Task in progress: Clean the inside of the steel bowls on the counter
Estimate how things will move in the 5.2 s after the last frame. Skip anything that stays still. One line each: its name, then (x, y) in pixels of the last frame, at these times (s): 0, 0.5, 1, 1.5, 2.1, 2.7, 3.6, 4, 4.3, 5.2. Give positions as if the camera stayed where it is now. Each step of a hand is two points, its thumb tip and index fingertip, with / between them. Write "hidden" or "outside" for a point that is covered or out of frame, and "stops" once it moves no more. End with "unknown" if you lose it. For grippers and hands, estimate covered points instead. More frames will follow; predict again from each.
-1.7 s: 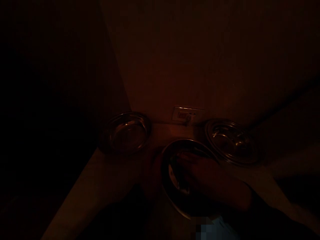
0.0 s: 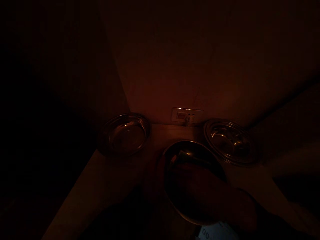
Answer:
dark cleaning cloth: (183, 175) (183, 165) (184, 178) (183, 173) (184, 175) (184, 173) (184, 175) (185, 169) (184, 176) (186, 168)
right hand: (179, 188)/(166, 184) (183, 172)/(169, 161) (184, 193)/(171, 190) (185, 179)/(173, 176) (183, 182)/(175, 181) (181, 190)/(173, 189) (179, 185)/(171, 183) (186, 170)/(176, 164) (180, 184)/(172, 181) (188, 172)/(177, 165)

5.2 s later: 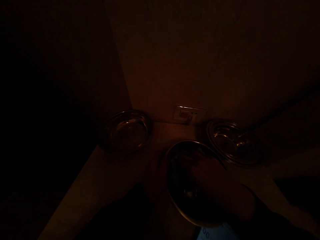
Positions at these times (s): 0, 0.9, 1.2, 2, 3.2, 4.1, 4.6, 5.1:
dark cleaning cloth: (187, 167) (185, 174) (185, 174) (185, 174) (184, 173) (184, 171) (183, 171) (183, 174)
left hand: (165, 154)/(170, 148) (166, 153)/(170, 148) (166, 152)/(171, 148) (163, 155)/(167, 148) (163, 149)/(168, 147) (161, 152)/(167, 148) (161, 152)/(164, 148) (161, 149)/(166, 146)
right hand: (189, 171)/(178, 164) (181, 181)/(170, 176) (179, 185)/(170, 182) (179, 182)/(171, 179) (175, 184)/(172, 179) (182, 181)/(174, 174) (181, 179)/(173, 174) (178, 187)/(172, 186)

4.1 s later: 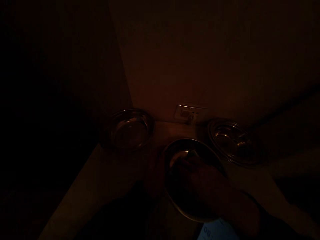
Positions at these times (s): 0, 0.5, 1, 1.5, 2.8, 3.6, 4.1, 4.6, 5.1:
dark cleaning cloth: (185, 171) (184, 170) (184, 174) (185, 172) (186, 168) (186, 168) (186, 166) (191, 176) (190, 177)
right hand: (183, 180)/(175, 173) (182, 178)/(174, 173) (179, 186)/(173, 185) (180, 181)/(174, 179) (183, 176)/(173, 170) (183, 177)/(175, 173) (183, 174)/(174, 170) (187, 189)/(178, 189) (183, 191)/(175, 193)

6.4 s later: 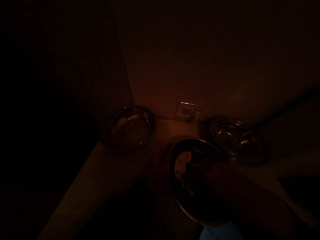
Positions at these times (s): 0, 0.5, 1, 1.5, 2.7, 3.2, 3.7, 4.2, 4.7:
dark cleaning cloth: (195, 168) (195, 169) (193, 172) (195, 176) (190, 165) (189, 165) (190, 163) (189, 168) (191, 175)

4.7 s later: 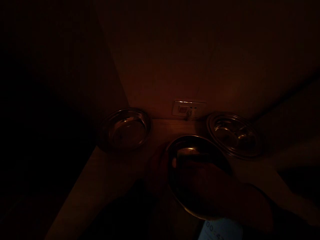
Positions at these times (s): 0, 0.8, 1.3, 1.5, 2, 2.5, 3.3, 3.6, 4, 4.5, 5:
dark cleaning cloth: (190, 173) (193, 173) (192, 172) (194, 172) (194, 165) (193, 165) (193, 164) (194, 166) (192, 164) stops
right hand: (186, 184)/(176, 184) (187, 180)/(178, 181) (188, 181)/(179, 181) (193, 183)/(184, 184) (191, 173)/(182, 172) (190, 174)/(180, 172) (194, 171)/(182, 167) (194, 171)/(182, 169) (191, 170)/(179, 167) (192, 165)/(180, 158) (191, 168)/(178, 165)

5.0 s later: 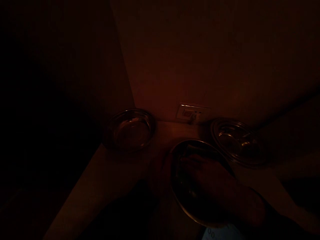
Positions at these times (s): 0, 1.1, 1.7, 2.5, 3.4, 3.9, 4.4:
dark cleaning cloth: (193, 167) (195, 171) (194, 168) (190, 172) (191, 168) (190, 178) (193, 167)
right hand: (193, 172)/(180, 168) (192, 177)/(181, 174) (192, 173)/(181, 165) (188, 187)/(176, 185) (190, 172)/(179, 163) (183, 187)/(174, 186) (191, 170)/(180, 160)

